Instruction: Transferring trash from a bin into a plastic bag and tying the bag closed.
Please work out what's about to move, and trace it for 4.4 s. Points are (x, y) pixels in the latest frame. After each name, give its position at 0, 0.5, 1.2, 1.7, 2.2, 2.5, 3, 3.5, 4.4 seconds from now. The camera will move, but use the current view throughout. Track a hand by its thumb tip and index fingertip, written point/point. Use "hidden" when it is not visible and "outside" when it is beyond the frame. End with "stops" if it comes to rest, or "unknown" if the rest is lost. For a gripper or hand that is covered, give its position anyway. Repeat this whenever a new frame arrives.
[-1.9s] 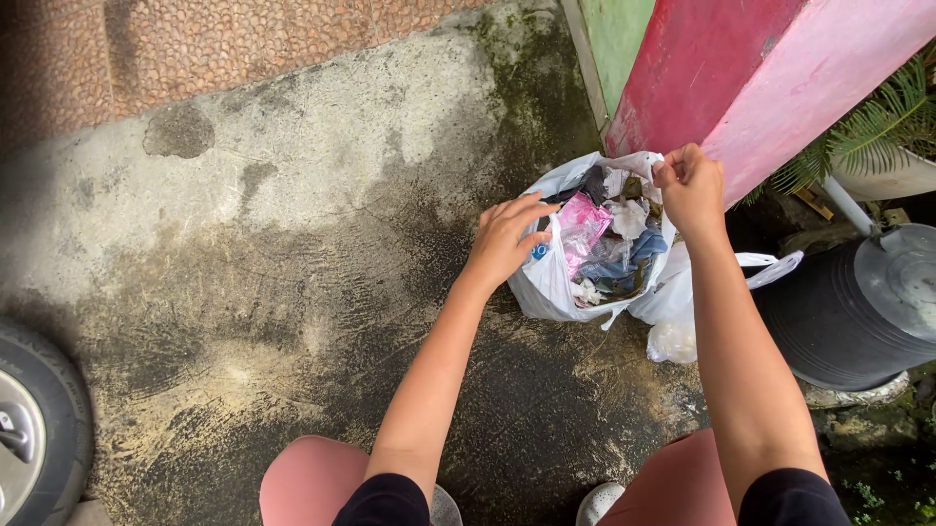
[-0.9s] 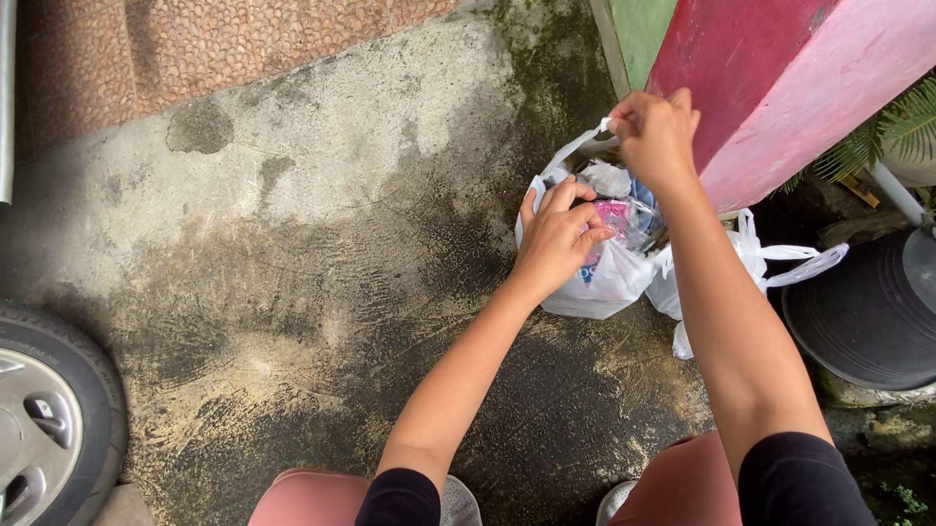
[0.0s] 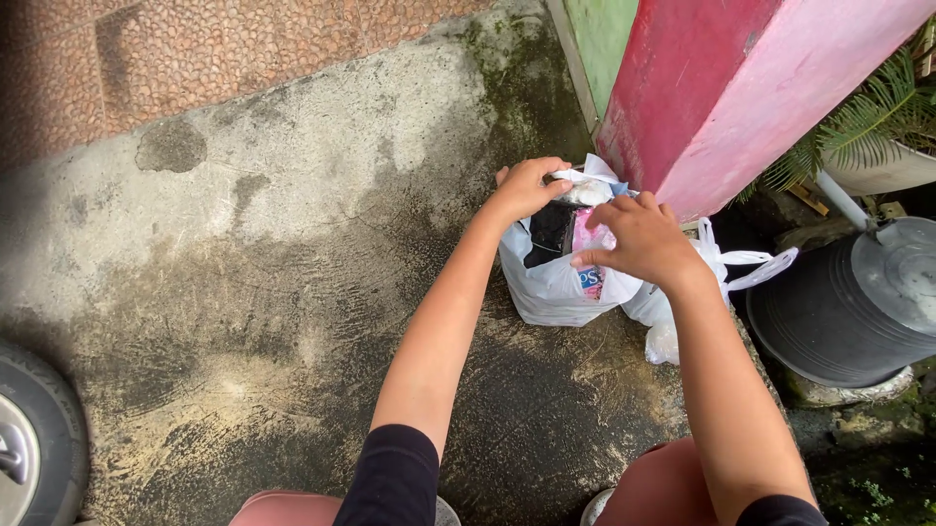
white plastic bag overfilled with mixed trash: (570, 248) (574, 238) (560, 242) (557, 241) stops
left hand: (567, 182)/(568, 179) (542, 146)/(553, 151) (557, 211)/(561, 207) (551, 219)/(565, 209) (559, 229)/(570, 233) (554, 224)/(560, 215) (560, 228)/(561, 201) (562, 225)/(565, 207) (564, 219)/(561, 219)
right hand: (573, 257)/(593, 231) (643, 202)/(648, 201) (548, 244)/(559, 217) (555, 239)/(550, 208) (589, 212)/(582, 200) (584, 210)/(583, 197) (574, 216)/(563, 200) (572, 226)/(557, 182) (571, 214)/(571, 213)

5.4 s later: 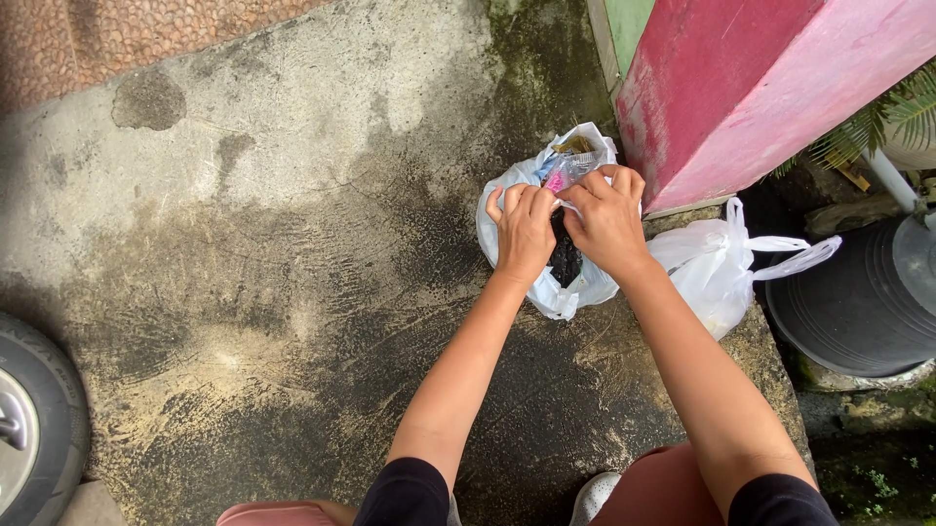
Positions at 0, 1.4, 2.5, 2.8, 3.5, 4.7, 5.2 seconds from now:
left hand: (554, 203)/(550, 211) (542, 194)/(535, 200) (563, 201)/(555, 203) (557, 206)/(553, 205) (552, 194)/(546, 198) (561, 206)/(565, 186) (555, 208)/(562, 196)
right hand: (572, 212)/(566, 201) (568, 225)/(573, 224) (563, 205)/(570, 203) (554, 212)/(577, 208) (560, 195)/(579, 213) (566, 200)/(573, 214) (552, 191)/(576, 215)

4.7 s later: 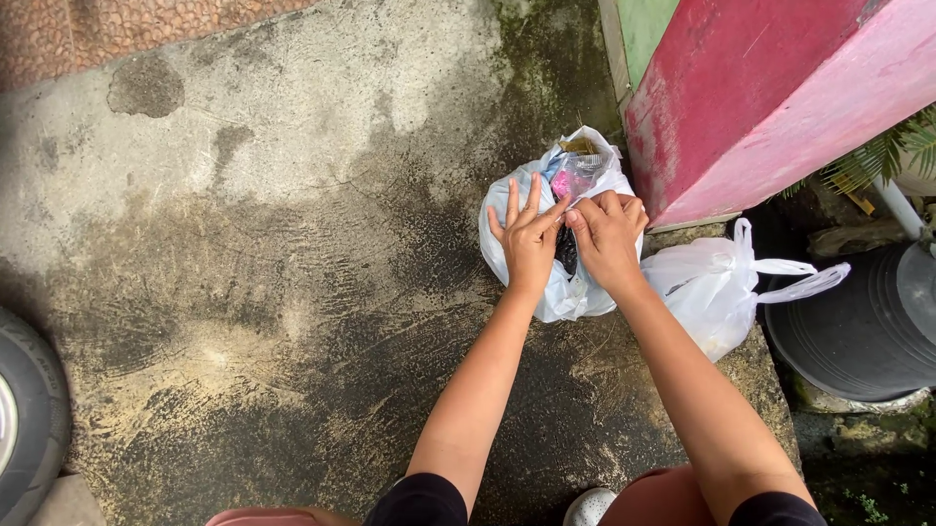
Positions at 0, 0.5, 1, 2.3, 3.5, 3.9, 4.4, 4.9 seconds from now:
white plastic bag overfilled with mixed trash: (562, 228) (560, 229) (561, 227) (556, 238) (527, 215) (522, 219) (513, 224) (513, 222)
left hand: (565, 218)/(570, 197) (558, 219)/(566, 207) (561, 211)/(531, 175) (539, 186)/(538, 191) (514, 156)/(512, 162) (499, 164)/(495, 171) (484, 188)/(489, 196) (483, 190)/(489, 198)
right hand: (570, 212)/(577, 227) (556, 202)/(580, 227) (563, 201)/(576, 222) (551, 227)/(559, 246) (533, 205)/(539, 228) (527, 226)/(536, 246) (528, 224)/(530, 241) (522, 164)/(562, 118)

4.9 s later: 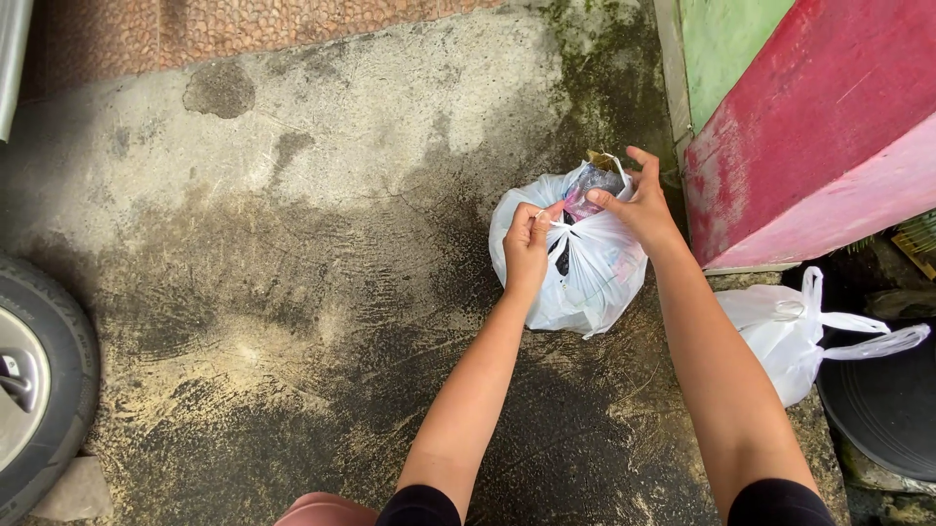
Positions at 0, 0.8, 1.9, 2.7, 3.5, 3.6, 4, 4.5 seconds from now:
left hand: (545, 213)/(550, 222) (553, 218)/(557, 231) (553, 205)/(556, 211) (575, 205)/(575, 188) (574, 208)/(573, 193) (571, 203)/(573, 190) (566, 191)/(567, 191) (575, 184)/(568, 190)
right hand: (585, 192)/(629, 151) (588, 187)/(629, 184) (561, 253)/(563, 247) (588, 226)/(580, 204) (591, 229)/(592, 222) (587, 224)/(587, 220) (588, 236)/(592, 234) (617, 266)/(621, 264)

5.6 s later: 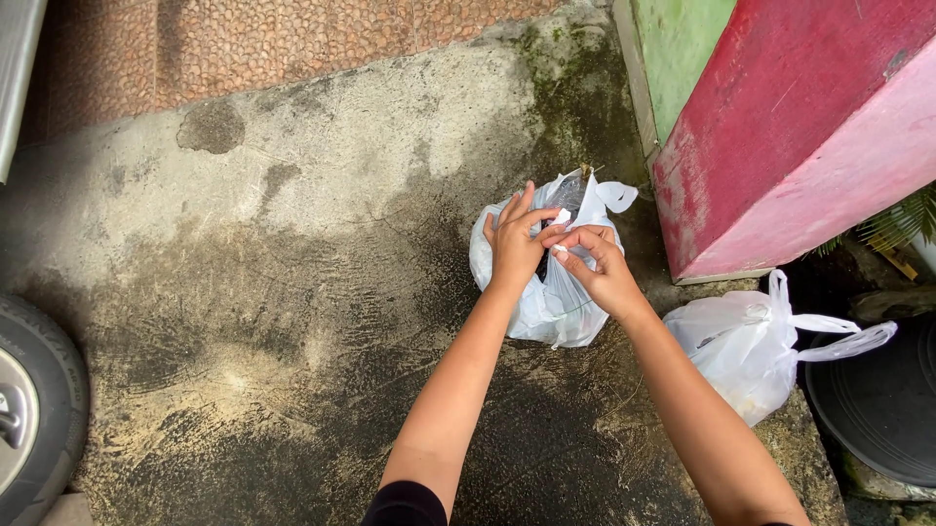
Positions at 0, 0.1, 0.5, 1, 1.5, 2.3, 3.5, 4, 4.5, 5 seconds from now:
left hand: (563, 229)/(558, 212) (563, 230)/(556, 210) (552, 222)/(559, 222) (527, 196)/(541, 214) (544, 198)/(544, 203) (549, 218)/(545, 217) stops
right hand: (556, 254)/(556, 251) (555, 256)/(554, 254) (541, 272)/(546, 271) (538, 255)/(539, 259) (565, 288)/(570, 292) (556, 219)/(550, 208) (559, 223)/(551, 212) (559, 233)/(565, 211) (557, 236)/(550, 220) (550, 244)/(552, 224)

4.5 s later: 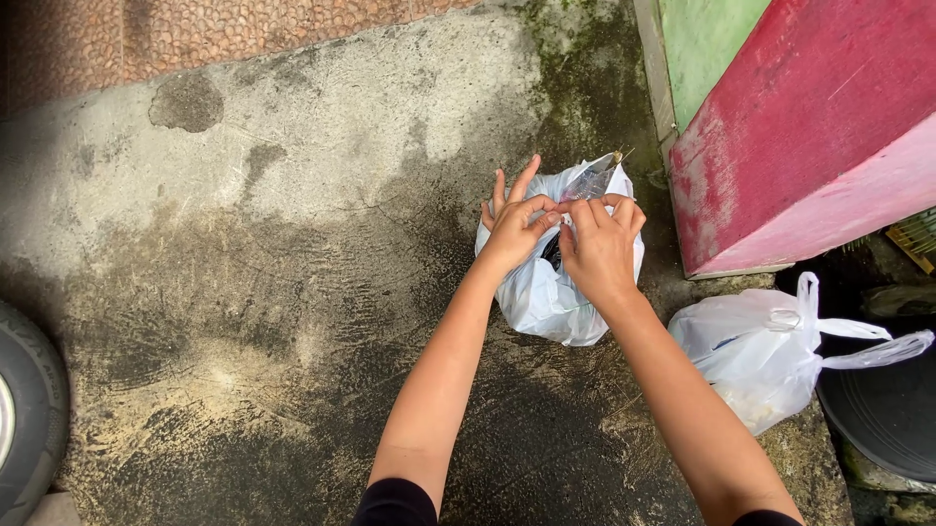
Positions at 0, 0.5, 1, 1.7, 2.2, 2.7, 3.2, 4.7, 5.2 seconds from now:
right hand: (570, 232)/(564, 215) (562, 240)/(566, 219) (564, 222)/(568, 224) (568, 233)/(568, 225) (573, 237)/(573, 239) (562, 238)/(565, 220) (572, 237)/(572, 238) (573, 233)/(567, 216) (575, 229)/(583, 224)

